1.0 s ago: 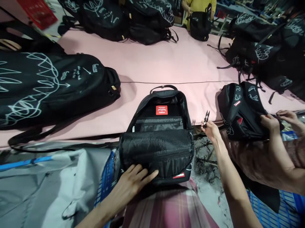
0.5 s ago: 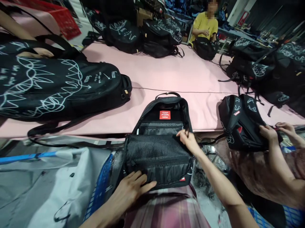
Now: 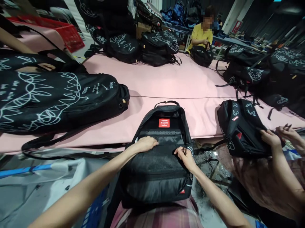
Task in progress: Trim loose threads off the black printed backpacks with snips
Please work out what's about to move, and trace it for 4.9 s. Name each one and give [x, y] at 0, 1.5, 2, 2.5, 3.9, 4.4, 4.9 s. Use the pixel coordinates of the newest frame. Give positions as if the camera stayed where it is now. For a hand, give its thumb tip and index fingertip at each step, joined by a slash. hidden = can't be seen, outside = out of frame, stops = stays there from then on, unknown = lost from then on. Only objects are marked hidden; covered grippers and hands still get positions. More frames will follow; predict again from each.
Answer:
black backpack with white scribble print: [158, 158] [159, 155] [160, 155] [166, 147] [161, 153] [158, 157] [158, 154]
small metal thread snips: [184, 151] [193, 128] [197, 137] [200, 142] [200, 152] [180, 166] [155, 183]
left hand: [159, 141]/[156, 146] [152, 143]/[152, 145] [151, 141]/[151, 143] [187, 134]/[188, 134] [134, 138]/[133, 143] unknown
right hand: [179, 149]/[177, 155] [190, 123]/[178, 121] unknown

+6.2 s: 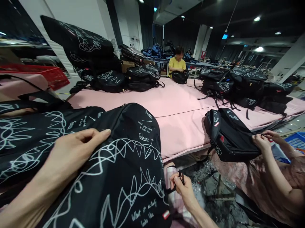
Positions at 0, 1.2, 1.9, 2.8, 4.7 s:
black backpack with white scribble print: [122, 171] [147, 185] [151, 190] [146, 180] [122, 193]
small metal thread snips: [181, 178] [169, 184] [174, 177] [172, 199] [184, 169]
left hand: [117, 135]/[110, 146] [155, 161]/[163, 139] [150, 202]/[149, 196] [146, 200]/[150, 203] [96, 208]/[85, 210]
right hand: [175, 175]/[169, 179] [155, 198]/[162, 196] [164, 191]/[162, 187] [162, 201]/[164, 202] [177, 168]/[175, 170]

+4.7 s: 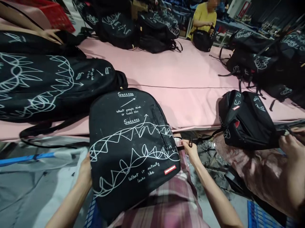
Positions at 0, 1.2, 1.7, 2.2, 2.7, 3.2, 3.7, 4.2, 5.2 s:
black backpack with white scribble print: [131, 149] [134, 141] [135, 146] [170, 132] [159, 151] [157, 151] [163, 145] [165, 142] [166, 142]
small metal thread snips: [190, 143] [182, 134] [184, 139] [224, 148] [184, 157] [166, 151] [173, 153] [180, 155] [188, 171]
left hand: [109, 155]/[100, 154] [118, 150]/[101, 138] [100, 154]/[104, 155] [139, 134]/[140, 130] [167, 132]/[180, 116] [156, 137]/[177, 120] [169, 129]/[184, 121] [169, 127]/[183, 121] [166, 158]/[161, 162]
right hand: [183, 141]/[180, 142] [173, 137]/[171, 136] [179, 135]/[176, 138] [202, 142]/[200, 128] [182, 154]/[169, 143] [162, 157]/[159, 146] [170, 157]/[170, 143] [171, 160]/[175, 159] [176, 166]/[174, 163]

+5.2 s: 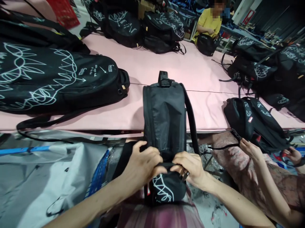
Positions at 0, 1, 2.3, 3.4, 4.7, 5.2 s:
black backpack with white scribble print: [165, 144] [149, 141] [150, 144] [169, 97] hidden hidden
small metal thread snips: [185, 174] [167, 141] [170, 141] [227, 84] hidden hidden
left hand: [165, 161]/[159, 164] [156, 136]/[155, 139] unknown
right hand: [174, 169]/[172, 165] [167, 142]/[166, 139] [169, 143]/[166, 138] [213, 76]/[215, 55] unknown

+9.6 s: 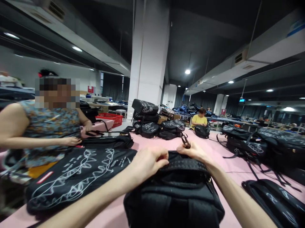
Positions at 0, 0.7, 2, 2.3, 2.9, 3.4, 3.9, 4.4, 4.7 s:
black backpack with white scribble print: [174, 193] [174, 195] [177, 198] [176, 196] [174, 198] [172, 200] [171, 204] [173, 194] [171, 195]
small metal thread snips: [185, 142] hidden [189, 143] hidden hidden hidden hidden [190, 151] [187, 154]
left hand: [166, 159]/[166, 162] [164, 152]/[161, 159] [177, 168]/[174, 177] [181, 165]/[172, 164] unknown
right hand: [176, 147]/[186, 151] [178, 149]/[181, 147] [181, 149]/[187, 155] [179, 150]/[181, 155] unknown

